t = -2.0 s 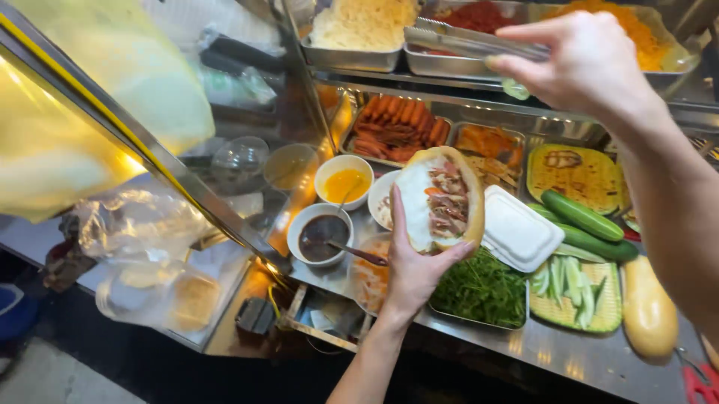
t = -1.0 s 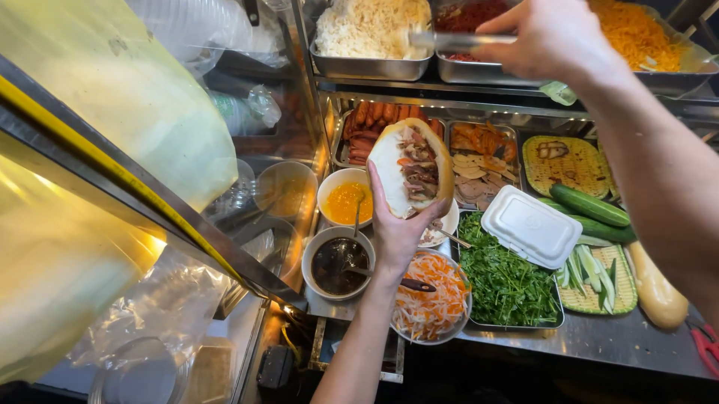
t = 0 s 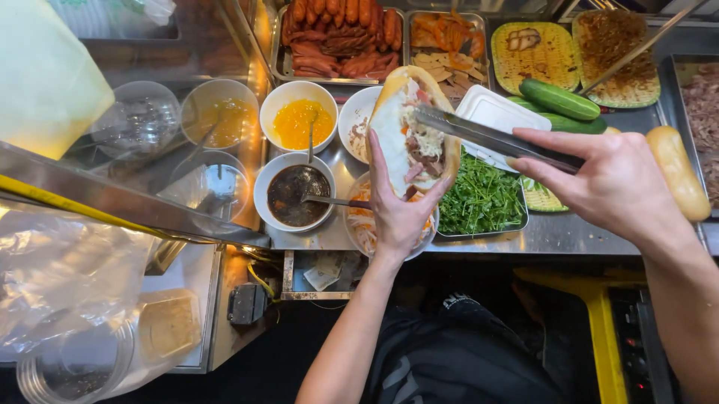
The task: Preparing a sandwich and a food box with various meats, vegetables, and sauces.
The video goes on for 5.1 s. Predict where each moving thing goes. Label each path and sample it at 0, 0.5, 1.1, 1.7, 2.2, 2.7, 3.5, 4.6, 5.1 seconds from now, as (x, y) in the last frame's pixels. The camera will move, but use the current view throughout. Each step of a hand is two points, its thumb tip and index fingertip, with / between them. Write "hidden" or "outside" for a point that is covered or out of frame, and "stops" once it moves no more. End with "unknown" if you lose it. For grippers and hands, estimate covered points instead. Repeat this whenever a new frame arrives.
filled baguette sandwich: (413, 132) (412, 173) (315, 303) (277, 323) (280, 261) (287, 248) (271, 303) outside outside
metal tongs: (494, 138) (488, 135) (459, 171) (491, 181) stops
brown-handled sauce ladle: (339, 202) (339, 202) (339, 202) (314, 190) (361, 175) (390, 193) (340, 211) hidden hidden
pinch of shredded cheese: (420, 121) (423, 167) (317, 286) (280, 307) (282, 246) (297, 230) (274, 284) hidden hidden
left hand: (447, 181)/(370, 131) (453, 220)/(363, 195) (327, 360)/(270, 335) (262, 386)/(241, 337) (259, 315)/(246, 270) (240, 304)/(241, 240) (212, 381)/(223, 307) outside outside/(716, 388)
right hand: (526, 165)/(527, 128) (540, 177)/(535, 127) (466, 226)/(469, 198) (340, 190)/(335, 180) (405, 166)/(398, 157) (453, 201)/(445, 187) (374, 241)/(370, 226) outside outside

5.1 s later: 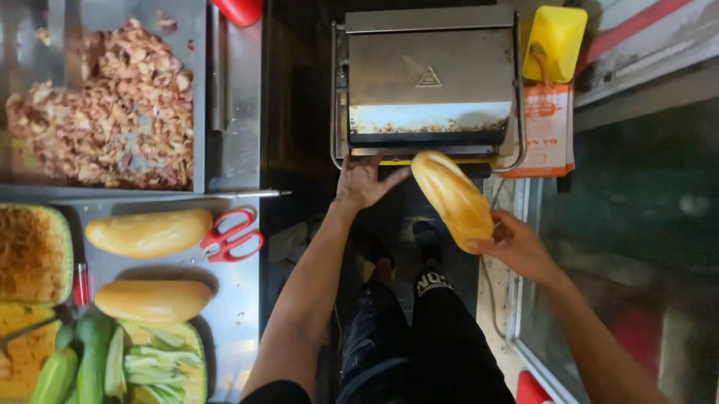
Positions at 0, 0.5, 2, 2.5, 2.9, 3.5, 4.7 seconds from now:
filled baguette sandwich: (453, 202) (433, 89) hidden hidden hidden hidden hidden
metal sandwich press lid: (429, 81) (439, 9) hidden hidden hidden hidden hidden
white foam box of yellow rice: hidden hidden (141, 368) outside outside outside outside
left hand: (392, 179)/(377, 155) (353, 29)/(342, 25) (231, 402)/(227, 399) outside outside outside outside
right hand: (466, 245)/(475, 217) (432, 123)/(443, 114) (139, 364)/(147, 330) outside/(108, 398) outside outside outside

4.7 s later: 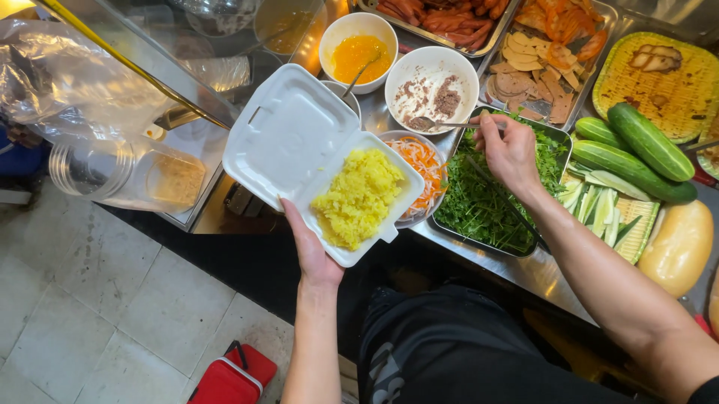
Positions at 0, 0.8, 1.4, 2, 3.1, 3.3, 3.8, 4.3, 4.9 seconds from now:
white foam box of yellow rice: (322, 165) (326, 157) (354, 86) (343, 107) (395, 157) (502, 192) outside outside outside
metal pâté spoon: (444, 123) (428, 114) (431, 183) (471, 136) (472, 115) (475, 116) (482, 119) (489, 121) (489, 121)
scoop of pâté: (422, 122) (400, 108) (397, 105) (401, 136) outside stops
left hand: (275, 200)/(309, 175) (283, 188)/(314, 165) (307, 119)/(321, 124) (298, 167)/(331, 130) (340, 184)/(378, 161) (450, 207)/(480, 186) outside outside (697, 292)/(680, 280)
right hand: (483, 116)/(471, 123) (479, 109)/(464, 114) (469, 234)/(461, 229) (532, 147)/(515, 146) (506, 137)/(510, 118) (691, 246)/(672, 228) outside outside outside

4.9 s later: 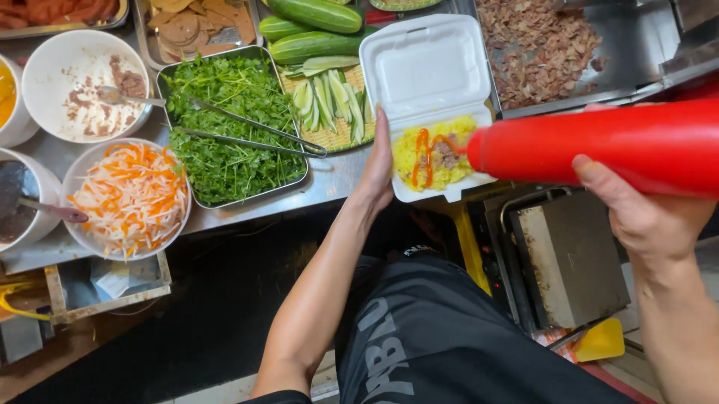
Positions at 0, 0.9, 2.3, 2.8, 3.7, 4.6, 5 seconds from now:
metal tongs: (256, 131) (256, 131) (256, 131) (209, 53) outside outside outside
white foam box of yellow rice: (429, 108) (449, 83) (215, 242) (115, 255) (58, 228) outside (29, 81)
red squeeze bottle: (598, 146) (631, 113) hidden hidden hidden hidden hidden
red sausage slices: hidden hidden hidden hidden (38, 5) outside outside
left hand: (382, 114)/(395, 108) (380, 84)/(419, 97) (168, 316)/(202, 253) (43, 345)/(99, 267) (10, 325)/(53, 252) outside outside/(14, 102)
right hand: (587, 169)/(631, 145) (679, 109)/(622, 115) (362, 105)/(358, 80) (260, 81)/(245, 41) outside outside outside

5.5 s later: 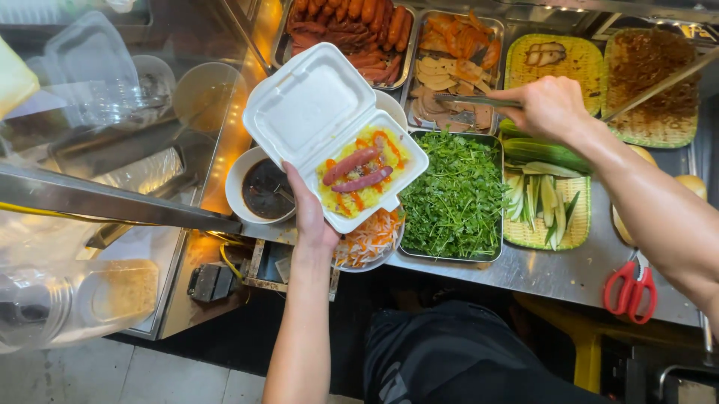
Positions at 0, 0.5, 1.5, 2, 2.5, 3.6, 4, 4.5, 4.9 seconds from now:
metal tongs: (477, 101) (521, 108) outside stops
white foam box of yellow rice: (336, 137) (363, 122) (659, 243) (643, 237) (650, 253) (620, 232) (626, 235) (535, 195) (534, 196)
red-handled scissors: (633, 283) (633, 283) (644, 274) (705, 331) outside outside (693, 277) (665, 292) (614, 252)
slice of pork roll: (440, 107) (432, 90) (650, 261) stops
left hand: (284, 162)/(326, 140) (309, 142)/(372, 121) (593, 230)/(624, 244) (587, 228)/(610, 230) (603, 241)/(606, 239) (570, 228)/(567, 217) (577, 226)/(559, 222) (465, 207)/(500, 196) (461, 207)/(484, 193)
right hand: (505, 108)/(494, 92) (546, 139)/(539, 111) (670, 304)/(686, 285) outside outside outside outside (666, 315)/(691, 296) (621, 274)/(643, 264)

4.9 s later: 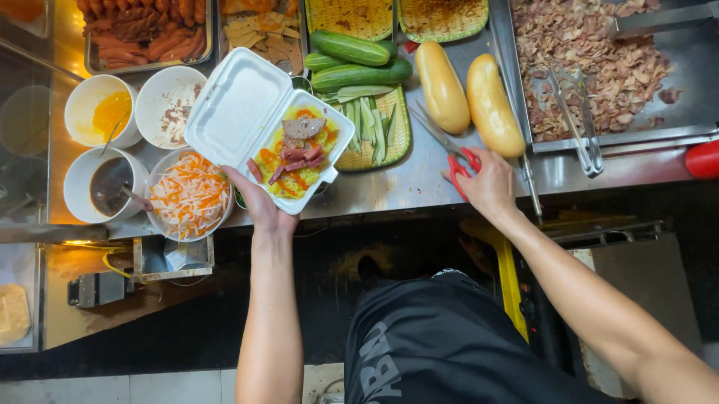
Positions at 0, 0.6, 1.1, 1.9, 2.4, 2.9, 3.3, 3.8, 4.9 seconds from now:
metal tongs: (575, 121) (591, 85) (414, 133) (593, 114) stops
white foam box of yellow rice: (270, 129) (255, 136) (249, 154) (371, 150) (435, 135) (449, 133) stops
red-handled scissors: (452, 150) (453, 127) (453, 127) (453, 127) (536, 201) (541, 211) (509, 213) (456, 210) (488, 209)
cucumber strip: hidden hidden hidden hidden hidden hidden (371, 138) (382, 135) (441, 149)
left hand: (212, 165)/(257, 143) (217, 176)/(248, 142) (223, 188)/(254, 164) (318, 166)/(355, 148) (381, 144)/(404, 148) (411, 149)/(411, 156) (384, 159)/(377, 159) (369, 152)/(366, 141) (428, 160)/(427, 152)
right hand: (447, 169)/(466, 152) (591, 121)/(612, 118) (448, 153)/(444, 132) (524, 133)/(528, 123) (535, 223)/(531, 201) (542, 241)/(535, 215) (508, 243)/(506, 216) (462, 220)/(452, 226) (494, 211)/(481, 222)

